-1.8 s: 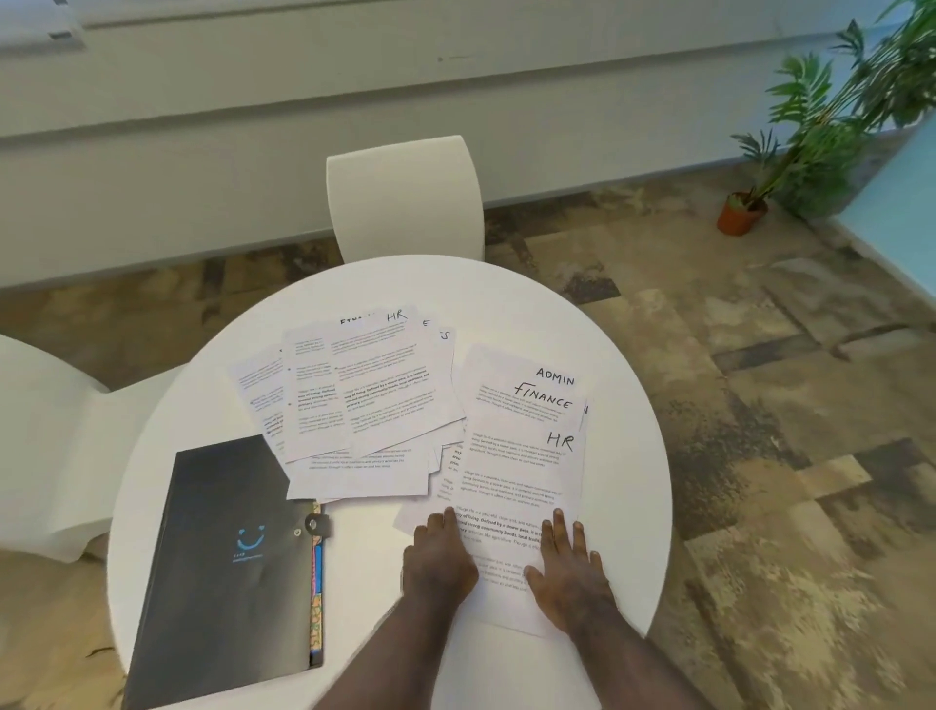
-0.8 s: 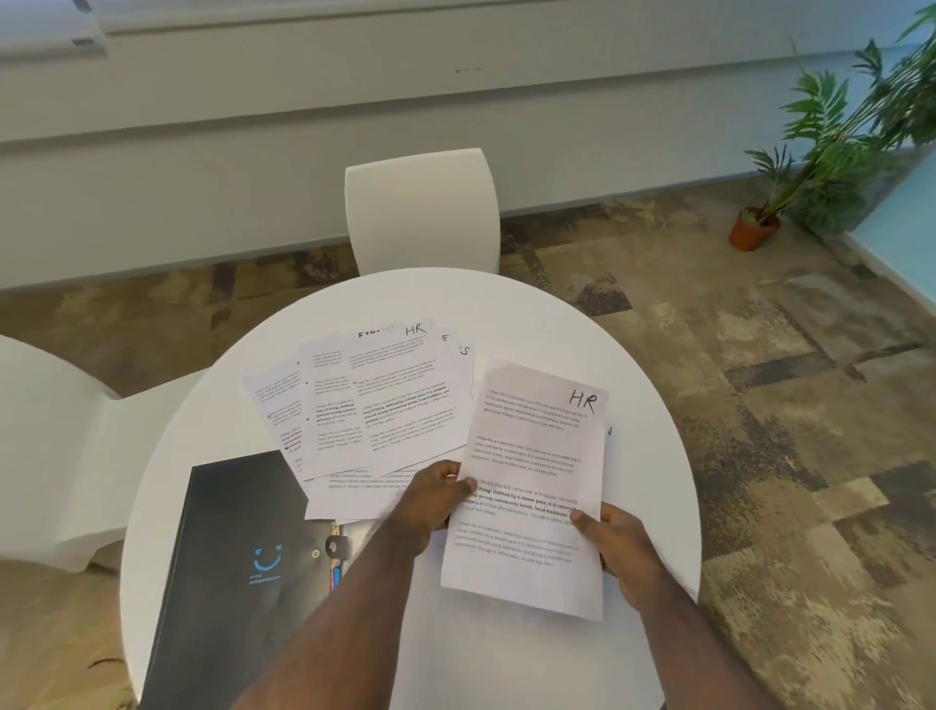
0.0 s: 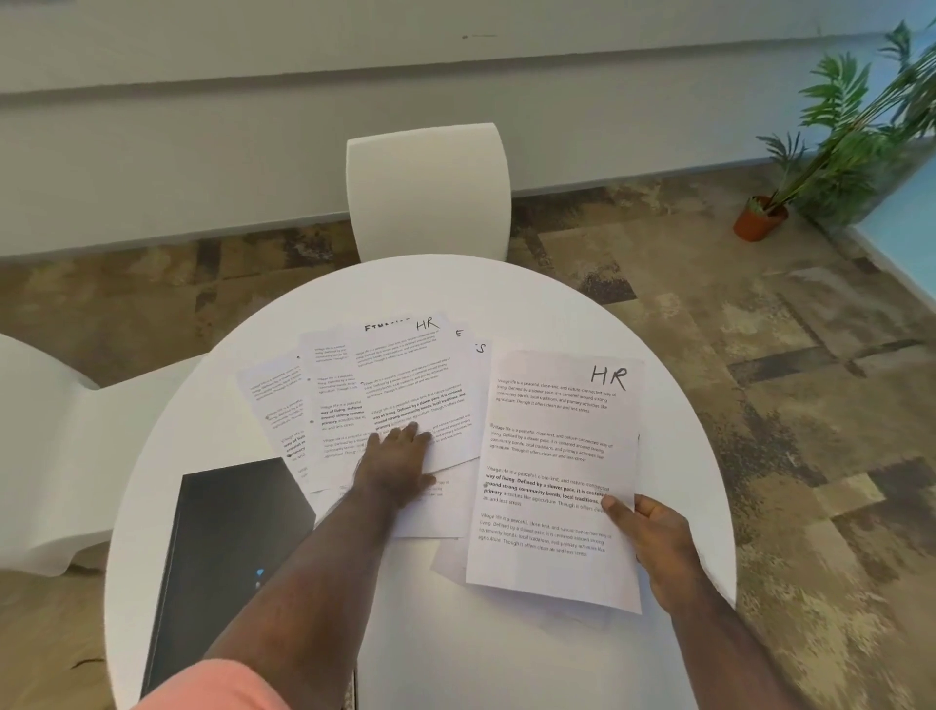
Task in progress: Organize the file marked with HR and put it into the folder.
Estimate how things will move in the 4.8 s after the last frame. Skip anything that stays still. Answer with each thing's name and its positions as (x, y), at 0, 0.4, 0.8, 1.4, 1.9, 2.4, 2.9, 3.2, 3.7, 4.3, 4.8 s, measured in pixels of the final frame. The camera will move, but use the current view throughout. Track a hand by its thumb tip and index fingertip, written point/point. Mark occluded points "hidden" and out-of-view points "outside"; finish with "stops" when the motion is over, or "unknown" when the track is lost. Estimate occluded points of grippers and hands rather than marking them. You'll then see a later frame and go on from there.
printed sheets marked HR: (559, 473) (559, 444) (517, 485) (518, 500) (674, 414) (783, 452) (747, 485) (739, 471) (652, 482) (579, 465) (574, 468)
single printed sheet marked HR: (417, 392) (424, 404) (446, 486) (462, 506) hidden hidden hidden hidden hidden hidden hidden
printed sheet marked ADMIN in large letters: (395, 482) (395, 482) (395, 482) (395, 482) (395, 482) (399, 434) (398, 406) (485, 444) (470, 451) stops
printed sheet marked FINANCE in small bold letters: (336, 398) (336, 398) (336, 398) (336, 398) (336, 398) (336, 398) (336, 398) (336, 398) (360, 369) (357, 365) (352, 366)
left hand: (429, 472)/(423, 429) (410, 475)/(428, 458) (434, 564)/(446, 538) (439, 585)/(460, 540) (427, 586)/(427, 522) (391, 467)/(403, 457) (382, 427)/(389, 432) (493, 499)/(502, 486) (392, 440)/(374, 404) (385, 442)/(371, 408) (353, 448)/(356, 414)
right hand: (604, 501)/(602, 497) (592, 480)/(589, 474) (561, 498)/(556, 498) (556, 532)/(553, 517) (673, 478)/(675, 456) (753, 521)/(762, 494) (731, 551)/(737, 524) (723, 536)/(727, 511) (669, 519)/(669, 495) (604, 499)/(608, 477) (599, 501)/(600, 479)

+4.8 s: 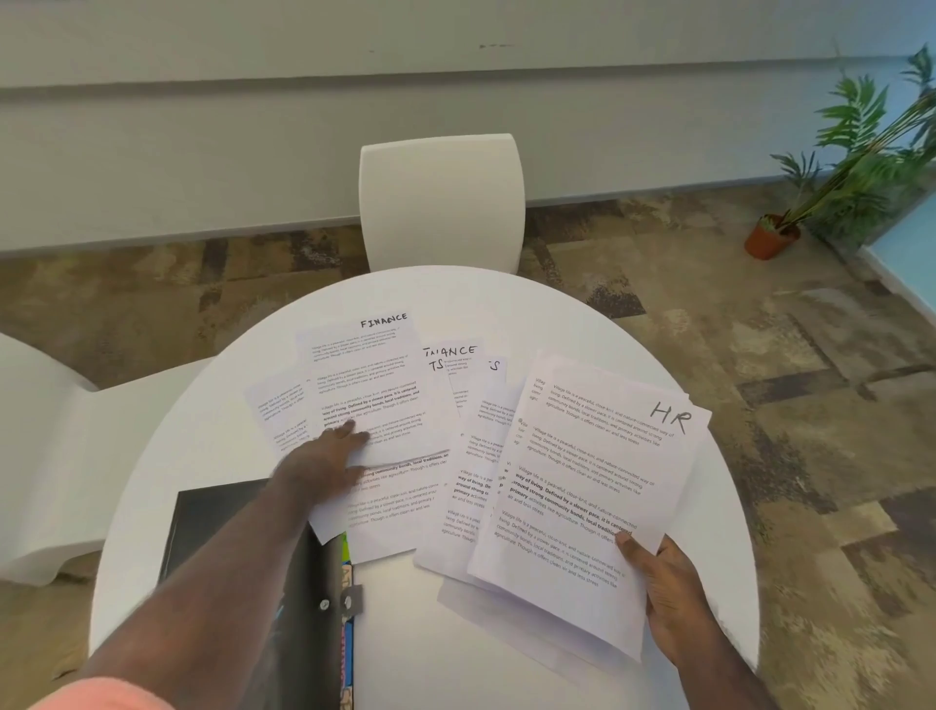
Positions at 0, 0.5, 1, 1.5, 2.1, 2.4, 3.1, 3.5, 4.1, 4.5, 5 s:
printed sheets marked HR: (591, 498) (612, 493) (679, 477) (657, 479) (572, 509) (577, 512) (576, 522) (572, 523) (578, 524) (579, 527) (601, 504)
printed sheet marked FINANCE in small bold letters: (366, 389) (433, 355) (510, 398) stops
printed sheet marked SPORTS in large letters: (402, 483) (402, 483) (402, 483) (386, 455) (433, 458) (425, 425) (456, 454) (459, 449) (444, 430) (345, 405) (326, 410)
printed sheet marked FINANCE: (449, 360) (449, 360) (449, 360) (449, 360) (449, 360) (449, 360) (455, 367) (461, 359) (461, 334) (402, 401) (386, 392)
left hand: (358, 467)/(363, 430) (403, 419)/(418, 391) (473, 523)/(468, 486) (356, 459)/(338, 443) (397, 476)/(401, 471) (397, 456)/(403, 450) (425, 451)/(413, 439) (421, 446)/(421, 429) (399, 424)/(405, 427) (295, 410)/(292, 424) (366, 397)/(364, 384)
right hand: (619, 537)/(620, 513) (633, 532)/(636, 508) (675, 533)/(681, 514) (655, 530)/(663, 512) (608, 539)/(610, 526) (615, 544)/(618, 528) (610, 551)/(613, 536) (613, 553)/(615, 536) (621, 555)/(621, 540) (622, 558)/(621, 543) (633, 545)/(640, 524)

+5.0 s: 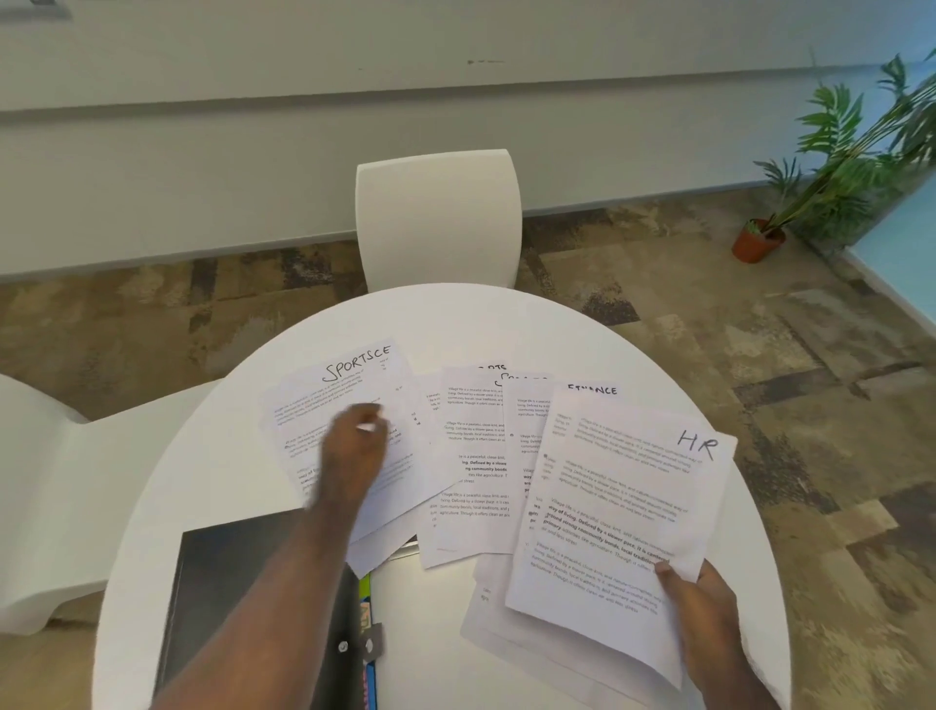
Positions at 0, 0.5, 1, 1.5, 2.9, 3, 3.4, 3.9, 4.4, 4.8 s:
printed sheets marked HR: (622, 524) (542, 515) (449, 483) (484, 488) (431, 479) (438, 483) (447, 481) (433, 462) (418, 473) (445, 477)
printed sheet marked ADMIN in large letters: (536, 591) (536, 591) (536, 591) (536, 591) (536, 591) (606, 520) (627, 514) (668, 435) (609, 475) (609, 475)
printed sheet marked FINANCE in small bold letters: (534, 439) (534, 439) (534, 439) (648, 476) (518, 458) (518, 458) hidden hidden hidden hidden
printed sheet marked FINANCE: hidden hidden hidden hidden hidden hidden hidden hidden (750, 564) (729, 561)
left hand: (377, 425)/(374, 410) (475, 517)/(481, 505) (401, 507)/(403, 493) (432, 514)/(423, 493) (389, 512)/(368, 484) (393, 514)/(372, 486) (402, 511)/(380, 484) (391, 500)/(381, 471) (375, 516)/(364, 483) (401, 513)/(388, 481)
right hand: (658, 567)/(663, 544) (591, 537)/(591, 515) (612, 561)/(662, 533) (616, 543)/(666, 518) (579, 572)/(646, 545) (579, 575)/(653, 549) (658, 557)/(674, 541) (637, 496)/(640, 485) (583, 518)/(618, 499) (588, 564)/(666, 535)

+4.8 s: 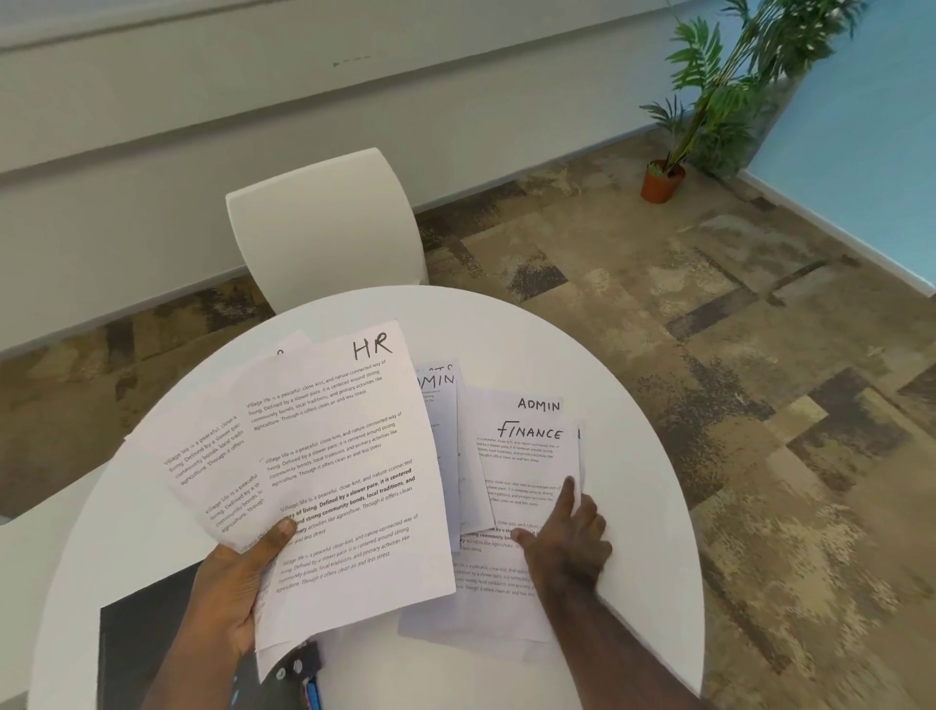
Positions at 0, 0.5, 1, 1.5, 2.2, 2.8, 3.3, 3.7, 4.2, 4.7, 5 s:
printed sheets marked HR: (342, 486) (336, 489) (337, 490) (342, 486) (284, 478) (230, 508) (233, 502) (241, 484) (245, 479) stops
printed sheet marked ADMIN in large letters: (442, 454) (442, 454) (442, 454) (442, 454) (442, 454) (379, 460) (397, 464) (463, 479) (461, 498) (486, 476) (522, 497)
printed sheet marked FINANCE in small bold letters: (429, 447) (429, 447) (429, 447) (429, 447) (429, 447) (429, 447) (429, 447) (429, 447) (429, 447) (429, 447) (442, 512)
printed sheet marked SPORTS: (474, 468) (474, 468) (474, 468) (474, 468) (474, 468) (457, 451) (476, 453) (516, 471) (542, 502) stops
printed sheet marked FINANCE: (519, 505) (497, 488) (504, 495) (494, 470) (544, 540) (506, 624) stops
printed sheet marked ADMIN: hidden (556, 463) (556, 463) (560, 464) (558, 430) (555, 429) (555, 429) (555, 429) (555, 429) hidden hidden
left hand: (296, 532)/(287, 504) (292, 534)/(281, 506) (291, 536)/(280, 507) (296, 531)/(285, 503) (250, 531)/(240, 508) (194, 574)/(176, 547) (198, 567)/(180, 540) (206, 541)/(193, 524) (212, 538)/(199, 516) stops
right hand: (509, 529)/(574, 483) (510, 508)/(521, 468) (542, 488)/(553, 486) (518, 508)/(526, 496) (593, 514)/(614, 485) (448, 502)/(485, 474) (488, 510)/(490, 508) (551, 531)/(555, 512) (550, 540)/(586, 501) (581, 529)/(585, 522) (617, 566)/(612, 547)

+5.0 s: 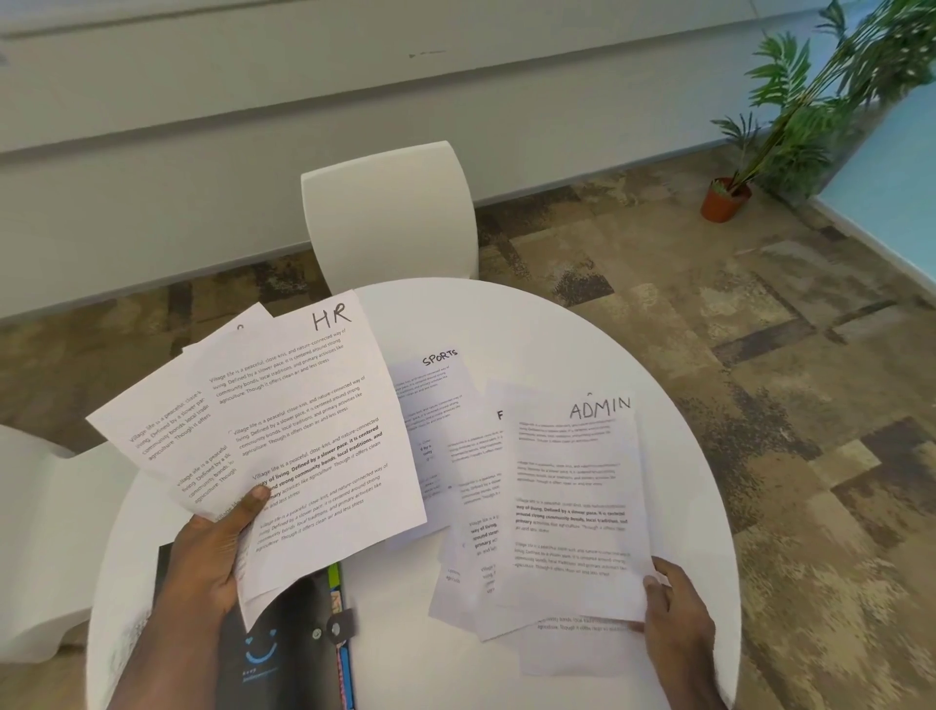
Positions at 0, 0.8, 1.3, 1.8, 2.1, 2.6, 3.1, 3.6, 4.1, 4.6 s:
printed sheets marked HR: (304, 444) (292, 442) (294, 444) (301, 439) (299, 443) (294, 446) (264, 458) (279, 468) (255, 472) (252, 475)
printed sheet marked ADMIN in large letters: (570, 501) (668, 475) (614, 556) (573, 551) (551, 596) (544, 583) stops
printed sheet marked FINANCE in small bold letters: (480, 505) (585, 423) (515, 545) (508, 553) (543, 451) (543, 451) (543, 451) (543, 451) hidden hidden
printed sheet marked SPORTS in small bold letters: (431, 422) (431, 422) (431, 422) (431, 422) (431, 422) (431, 422) (431, 422) (401, 431) (456, 356) (518, 320)
left hand: (271, 495)/(259, 471) (262, 495)/(250, 475) (261, 500)/(251, 481) (269, 493)/(260, 473) (267, 496)/(256, 475) (264, 500)/(251, 482) (231, 517)/(218, 492) (236, 522)/(223, 495) (219, 524)/(209, 500) (216, 530)/(207, 506)
right hand: (655, 584)/(650, 565) (677, 585)/(685, 565) (679, 656)/(678, 637) (661, 638)/(666, 612) (645, 670)/(638, 634) (537, 533)/(540, 496) (448, 472)/(489, 421) (471, 428)/(482, 417) (524, 388)/(524, 386) (534, 381)/(528, 379)

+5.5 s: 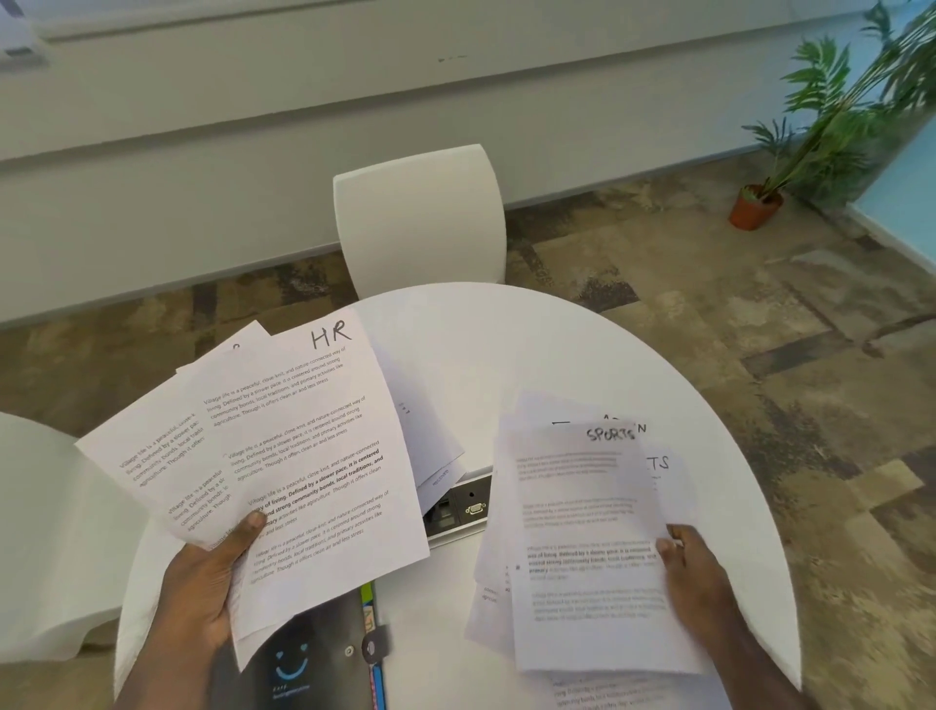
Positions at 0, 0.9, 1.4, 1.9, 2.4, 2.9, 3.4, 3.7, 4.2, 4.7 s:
printed sheets marked HR: (303, 467) (509, 530) (564, 527) (598, 522) (599, 525) (602, 525) (604, 526) (604, 525) (616, 524) (719, 510)
printed sheet marked SPORTS in large letters: hidden (342, 446) (342, 446) (346, 444) (332, 402) (282, 319) (397, 421) (403, 412) (261, 301) (333, 410)
printed sheet marked FINANCE: (417, 432) (417, 432) (417, 432) (417, 432) (350, 379) (304, 298) (425, 398) (434, 445) stops
printed sheet marked SPORTS in small bold letters: (597, 542) (556, 630) stops
left hand: (269, 522)/(257, 498) (455, 533)/(444, 508) (461, 487)/(465, 496) (386, 511)/(374, 479) (336, 428)/(336, 446) (229, 356)/(239, 384) (401, 458)/(414, 445) (376, 447)/(380, 469) (227, 369)/(225, 338) (354, 471)/(349, 453)
right hand: (665, 550)/(665, 542) (561, 573)/(551, 549) (592, 557)/(589, 533) (611, 566)/(612, 538) (611, 568)/(618, 540) (615, 573)/(613, 544) (615, 571)/(618, 542) (612, 571)/(617, 544) (621, 566)/(622, 540) (701, 579)/(698, 548)

